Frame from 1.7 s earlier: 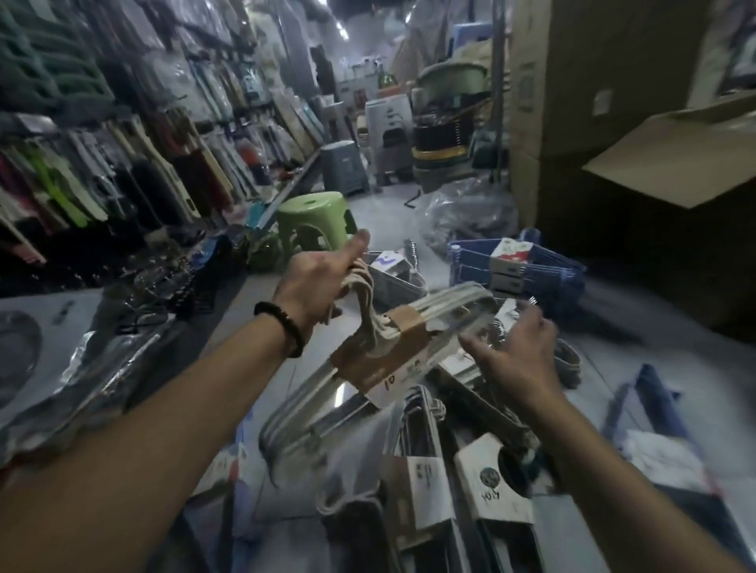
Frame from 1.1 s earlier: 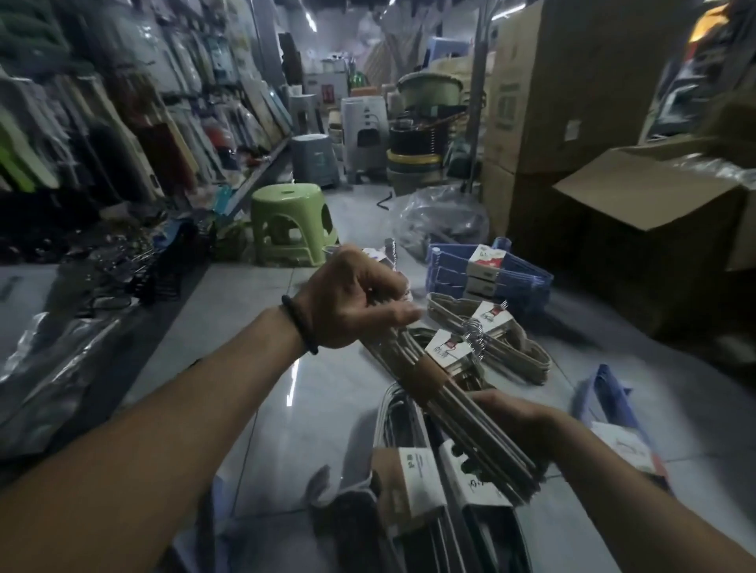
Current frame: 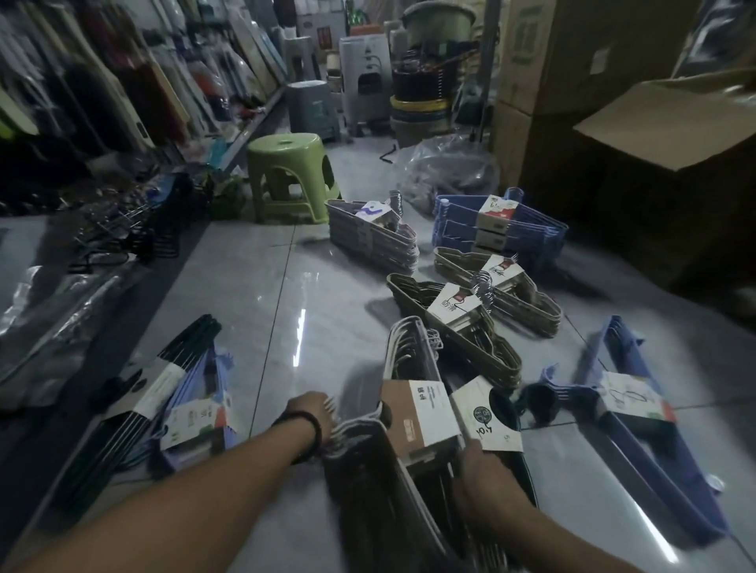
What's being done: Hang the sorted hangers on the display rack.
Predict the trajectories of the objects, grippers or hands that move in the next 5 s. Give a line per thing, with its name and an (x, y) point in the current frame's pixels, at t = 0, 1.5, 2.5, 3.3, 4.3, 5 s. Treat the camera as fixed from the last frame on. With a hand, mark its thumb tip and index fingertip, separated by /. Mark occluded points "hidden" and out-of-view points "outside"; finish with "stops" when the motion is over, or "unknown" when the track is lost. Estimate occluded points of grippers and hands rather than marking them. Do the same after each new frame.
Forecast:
white hanger bundle with brown label: (416, 425) (417, 408) stops
blue hanger bundle with colorful label: (195, 419) (124, 400) (402, 253) outside (710, 386) hidden
left hand: (325, 417)/(321, 410) (195, 444)/(197, 451) (372, 280)/(380, 303) (606, 375)/(590, 345) (593, 382)/(590, 364) (166, 410)/(158, 420)
right hand: (462, 474)/(462, 460) (216, 458)/(240, 448) (486, 299)/(483, 276) outside (717, 451)/(721, 433) (301, 379)/(292, 385)

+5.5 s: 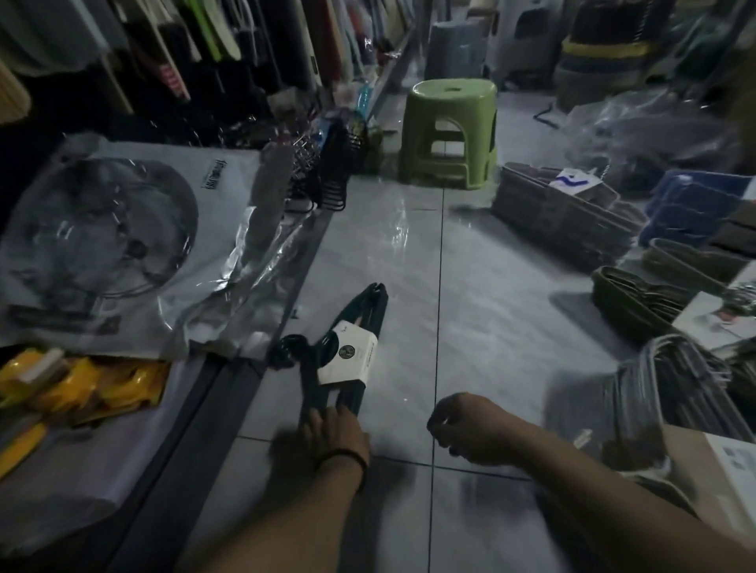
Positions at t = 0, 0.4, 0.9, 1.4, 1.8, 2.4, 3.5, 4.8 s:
dark green hanger bundle: (347, 354) (380, 354) (566, 286) outside outside outside outside hidden
left hand: (367, 432)/(345, 418) (387, 426)/(383, 421) (618, 371)/(601, 393) outside outside outside outside unknown
right hand: (435, 424)/(430, 428) (497, 426)/(485, 434) (731, 387)/(720, 389) outside outside outside outside unknown

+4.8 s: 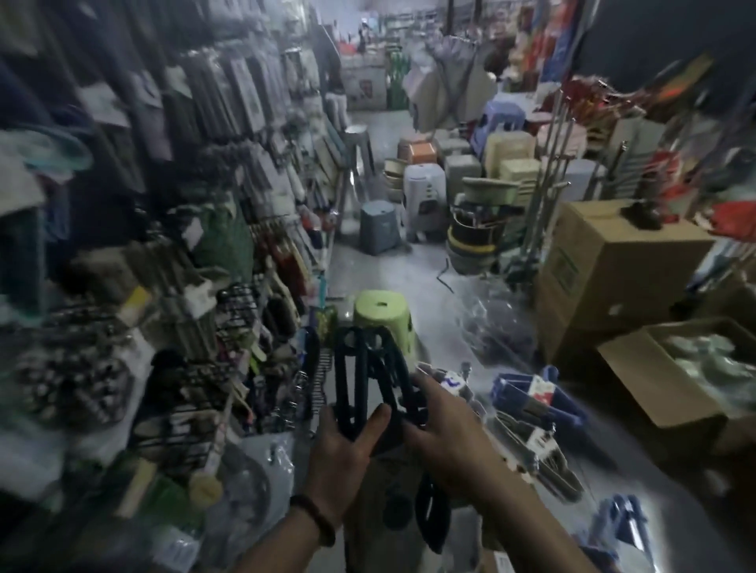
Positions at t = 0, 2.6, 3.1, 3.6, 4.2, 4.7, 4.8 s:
dark green hanger bundle: (399, 408) (238, 66) (247, 26) outside outside outside outside
dark green hanger bundle: (354, 402) hidden hidden outside outside outside outside
right hand: (393, 417)/(394, 381) (218, 17)/(221, 20) outside outside outside outside outside

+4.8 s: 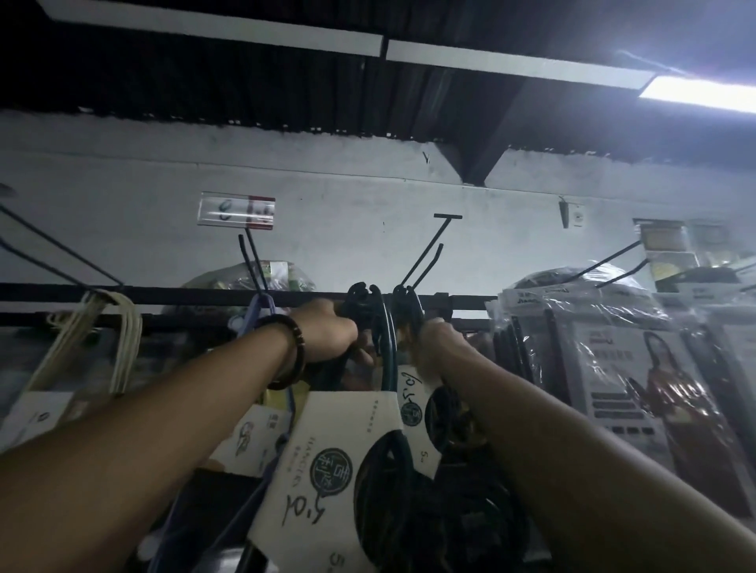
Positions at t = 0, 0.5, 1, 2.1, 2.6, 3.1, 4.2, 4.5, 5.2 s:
dark green hanger bundle: (337, 473) (372, 448) (429, 402) (418, 420) stops
left hand: (357, 338)/(366, 347) (380, 324)/(389, 321) (434, 286)/(419, 231) (400, 401)/(398, 324) (372, 497)/(384, 485) unknown
right hand: (417, 361)/(425, 347) (411, 261)/(431, 315) (453, 289)/(466, 286) (418, 342)/(439, 323) (383, 393)/(377, 361) unknown

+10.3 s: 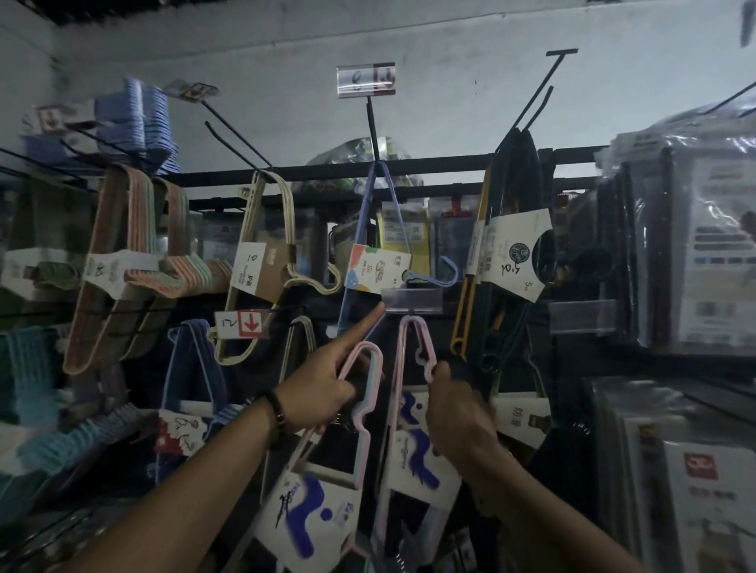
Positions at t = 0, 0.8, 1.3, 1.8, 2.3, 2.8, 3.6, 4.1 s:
pink hanger bundle with blue swirl label: (418, 458) (413, 419) (409, 418) (409, 418) (409, 418) (409, 418) hidden hidden
pink hanger bundle with blue swirl label: (310, 515) (354, 538) (419, 538) (420, 482) (424, 465) (416, 433) hidden hidden
left hand: (347, 385)/(384, 305) (367, 389)/(374, 360) (404, 388)/(393, 355) (390, 368)/(383, 304) (396, 383)/(390, 317) (378, 438)/(382, 392) unknown
right hand: (433, 401)/(436, 371) (413, 370)/(418, 381) (415, 436)/(409, 433) (429, 399)/(426, 392) (434, 391)/(430, 388) (422, 380)/(431, 374) unknown

